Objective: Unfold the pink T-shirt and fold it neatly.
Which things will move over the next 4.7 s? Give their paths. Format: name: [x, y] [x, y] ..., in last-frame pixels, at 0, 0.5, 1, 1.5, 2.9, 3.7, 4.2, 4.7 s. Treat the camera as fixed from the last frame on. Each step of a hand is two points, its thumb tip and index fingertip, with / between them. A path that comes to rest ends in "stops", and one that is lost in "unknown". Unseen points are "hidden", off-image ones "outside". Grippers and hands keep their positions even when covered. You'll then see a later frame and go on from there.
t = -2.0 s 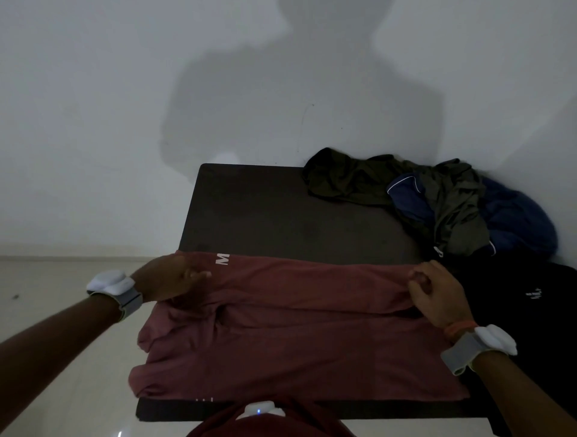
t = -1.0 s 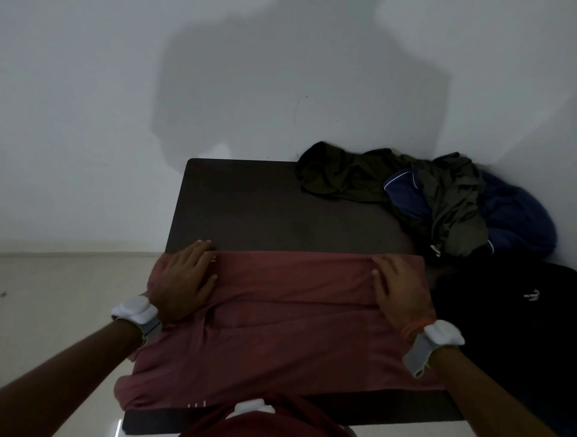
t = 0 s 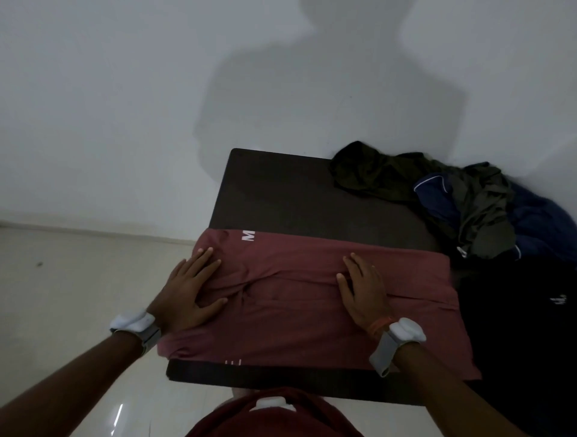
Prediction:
left hand: [224, 296]/[217, 259] [202, 259]/[200, 268] [199, 251]/[195, 257] [190, 248]/[187, 258] [205, 332]/[216, 330] [166, 287]/[159, 293] [177, 292]/[179, 302] [184, 281]/[189, 275]
right hand: [340, 274]/[343, 261] [245, 271]/[263, 293] [249, 268]/[246, 278] [225, 264]/[228, 275] [223, 277]/[253, 279] [235, 295]/[234, 294] [243, 286]/[251, 295] [234, 297]/[254, 270]

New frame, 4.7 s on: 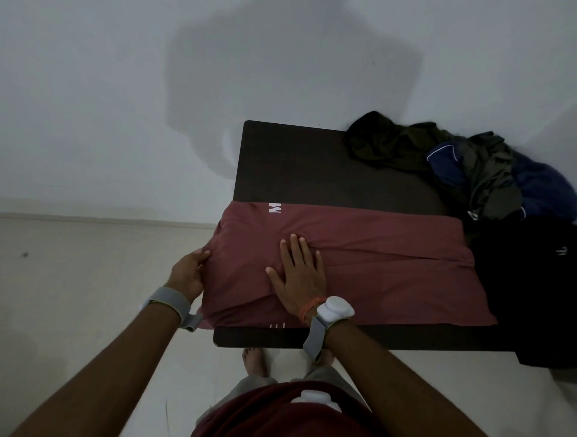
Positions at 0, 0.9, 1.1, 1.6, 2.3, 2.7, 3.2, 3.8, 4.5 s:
pink T-shirt: [341, 266] [347, 269] [348, 269] [353, 277] [393, 290] [386, 283] [340, 270] [323, 272] [348, 273]
left hand: [213, 256]/[217, 250] [292, 243]/[285, 227] [342, 259]/[338, 238] [443, 261]/[431, 256] [480, 244]/[461, 245] [450, 227]/[444, 229] [363, 218]/[359, 219] [375, 228]/[375, 230] [425, 229]/[418, 238]
right hand: [271, 266]/[285, 240] [380, 250]/[382, 245] [428, 266]/[431, 263] [470, 300]/[486, 305] [471, 288]/[474, 292] [468, 279]/[469, 280] [370, 290]/[371, 288] [399, 278]/[414, 274] [432, 284]/[436, 283]

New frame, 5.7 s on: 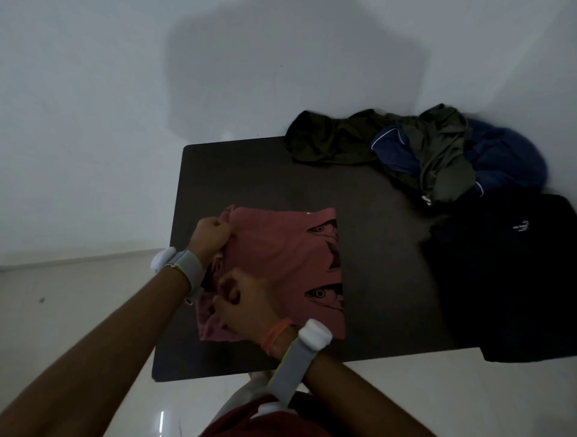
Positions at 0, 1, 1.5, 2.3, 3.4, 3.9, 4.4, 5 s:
pink T-shirt: [275, 273] [262, 270] [268, 265] [284, 230] [404, 278] outside [521, 269] [523, 269]
left hand: [231, 226]/[228, 238] [219, 238]/[213, 236] [198, 236]/[198, 229] [259, 219]/[262, 217] [357, 223]/[363, 217] [527, 271]/[521, 257] [471, 246]/[458, 243] [475, 243]/[463, 236]
right hand: [217, 297]/[221, 292] [216, 291]/[222, 268] [229, 308]/[224, 289] [284, 198]/[272, 191] [514, 255]/[505, 244] outside [569, 235]/outside outside

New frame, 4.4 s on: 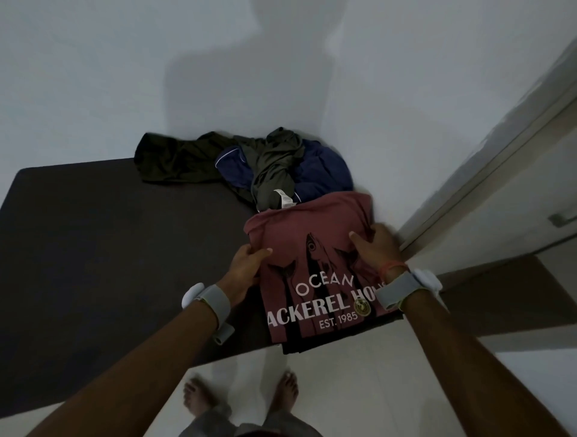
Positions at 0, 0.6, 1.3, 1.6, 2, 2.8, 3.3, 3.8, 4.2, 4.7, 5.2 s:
pink T-shirt: [317, 266] [315, 267] [417, 196] [366, 207] [307, 259] [313, 264] [321, 265] [327, 266] [320, 270] [329, 272] [337, 263]
left hand: [270, 249]/[267, 247] [276, 246]/[274, 241] [381, 216]/[374, 198] [328, 207]/[312, 216] [305, 195]/[306, 206] [327, 214]/[335, 205] [308, 212]/[304, 204] [287, 223]/[274, 230] [270, 228]/[265, 233] [267, 273]/[276, 266] [243, 243]/[248, 237]
right hand: [348, 232]/[367, 229] [345, 224]/[359, 219] [431, 162]/[447, 154] [299, 222]/[304, 197] [350, 239]/[350, 234] [386, 280]/[387, 295] [373, 276]/[382, 268] [341, 244]/[358, 225] [325, 233]/[349, 211] [296, 250]/[327, 221] [282, 227]/[290, 208]

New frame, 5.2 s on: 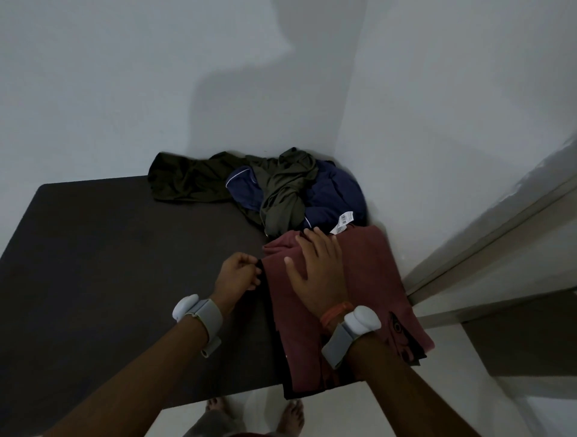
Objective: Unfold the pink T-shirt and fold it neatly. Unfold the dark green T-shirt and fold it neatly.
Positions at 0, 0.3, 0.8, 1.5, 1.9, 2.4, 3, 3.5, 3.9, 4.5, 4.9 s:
dark green T-shirt with white lettering: [284, 189] [284, 189] [278, 181] [293, 165] [267, 165] [218, 179] [171, 226] [126, 386] outside hidden hidden
left hand: [248, 270]/[254, 264] [232, 252]/[238, 247] [213, 230]/[217, 226] [253, 202]/[253, 202] [224, 200]/[217, 197] [217, 209]/[204, 164] [173, 260]/[167, 251] [97, 316]/[131, 331] outside unknown
right hand: [288, 258]/[298, 237] [267, 236]/[276, 219] [280, 218]/[293, 210] [319, 161]/[312, 162] [275, 162]/[274, 157] [234, 169]/[222, 167] [194, 203]/[177, 210] [163, 273]/[139, 286] outside outside unknown

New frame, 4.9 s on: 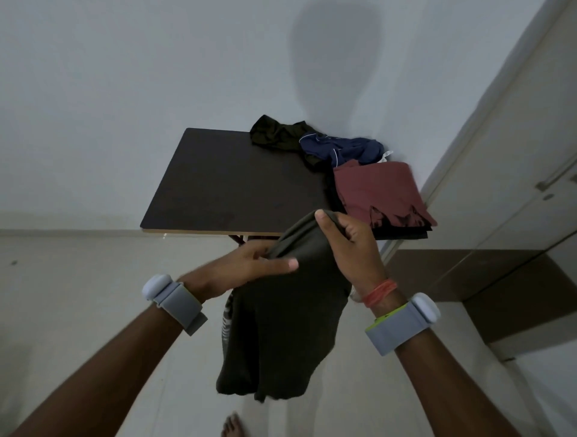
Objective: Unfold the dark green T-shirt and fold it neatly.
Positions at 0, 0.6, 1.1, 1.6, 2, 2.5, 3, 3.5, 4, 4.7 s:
dark green T-shirt with white lettering: [284, 311] [311, 323] [289, 340] [288, 320] [275, 306] [262, 314] [304, 296] [316, 285] [308, 303] [277, 302]
left hand: [292, 263]/[295, 262] [296, 290]/[296, 294] [292, 287]/[300, 300] [242, 240]/[252, 239] [253, 227]/[265, 225] [280, 222]/[288, 221] [273, 325]/[283, 307] [297, 312]/[300, 289] [235, 274]/[248, 275] [229, 268]/[226, 268]
right hand: [322, 213]/[318, 232] [310, 238]/[305, 258] [308, 256]/[303, 273] [318, 253]/[312, 273] [318, 253]/[309, 251] [282, 261]/[275, 252] [298, 220]/[283, 220] [329, 213]/[310, 210] [357, 229]/[349, 218] [330, 237]/[324, 232]

